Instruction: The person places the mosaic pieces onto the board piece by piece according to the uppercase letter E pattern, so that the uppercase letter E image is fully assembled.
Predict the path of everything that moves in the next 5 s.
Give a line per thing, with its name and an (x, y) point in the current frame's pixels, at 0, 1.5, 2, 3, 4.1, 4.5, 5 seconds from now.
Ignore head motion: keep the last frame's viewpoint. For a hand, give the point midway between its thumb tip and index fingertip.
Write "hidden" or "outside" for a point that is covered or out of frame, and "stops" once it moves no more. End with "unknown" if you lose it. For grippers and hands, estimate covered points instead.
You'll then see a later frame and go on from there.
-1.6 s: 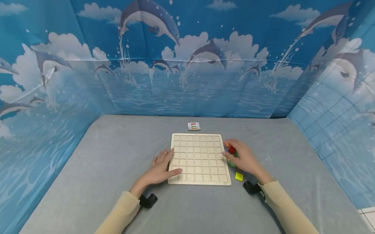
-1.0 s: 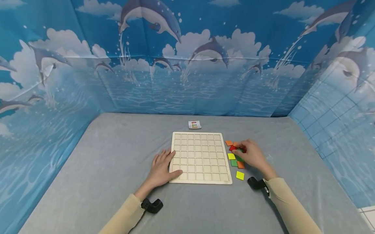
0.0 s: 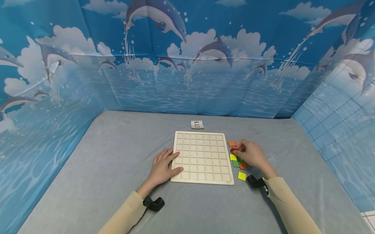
red square mosaic tile: (234, 150) (194, 141) stops
right hand: (242, 151) (200, 140) (199, 141) (204, 145) (242, 145) (249, 147) (251, 148)

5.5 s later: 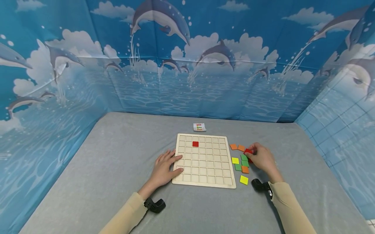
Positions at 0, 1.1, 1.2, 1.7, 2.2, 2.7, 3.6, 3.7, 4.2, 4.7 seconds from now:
red square mosaic tile: (248, 151) (244, 146) (242, 146) (224, 144) (210, 142) (202, 142) stops
right hand: (253, 153) (250, 147) (248, 147) (232, 145) (217, 143) (209, 142) (208, 142) (208, 143) (208, 146) (218, 147)

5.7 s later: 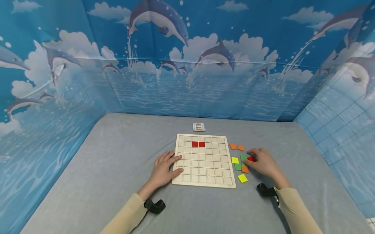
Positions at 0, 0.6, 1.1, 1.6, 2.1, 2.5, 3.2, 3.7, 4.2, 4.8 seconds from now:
red square mosaic tile: (251, 159) (252, 158) (252, 159) (253, 159) (252, 158) (249, 152) (223, 147) (212, 145) (209, 144) (208, 145)
right hand: (251, 158) (254, 158) (259, 161) (259, 162) (260, 160) (256, 153) (230, 147) (219, 145) (216, 144) (215, 144)

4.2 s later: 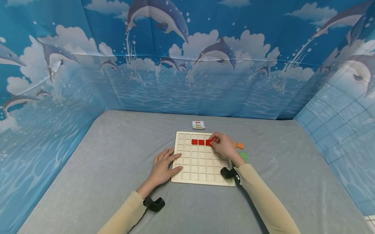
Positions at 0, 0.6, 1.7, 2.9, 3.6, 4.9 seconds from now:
yellow square mosaic tile: (234, 158) (234, 158) (234, 158) (235, 156) (236, 154) (213, 149)
right hand: (216, 142) (215, 142) (234, 153) (238, 157) (239, 155) (220, 149)

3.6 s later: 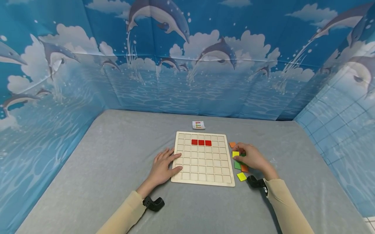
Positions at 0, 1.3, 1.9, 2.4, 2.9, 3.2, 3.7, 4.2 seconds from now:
yellow square mosaic tile: (236, 154) (213, 149) (198, 149) (195, 148) stops
right hand: (239, 155) (220, 149) (205, 149) (201, 147) (201, 147) (201, 149) (202, 153) (207, 155)

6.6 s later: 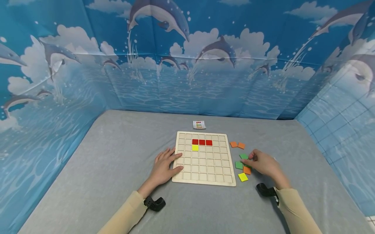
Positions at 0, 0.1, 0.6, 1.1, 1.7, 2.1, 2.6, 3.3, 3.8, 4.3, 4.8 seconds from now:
green square mosaic tile: (244, 156) (244, 156) (244, 155) (242, 155) (230, 151) (207, 153) (197, 154) stops
right hand: (252, 161) (252, 161) (250, 157) (247, 156) (235, 152) (213, 152) (203, 153) (202, 154) (202, 153) (202, 157) (213, 159)

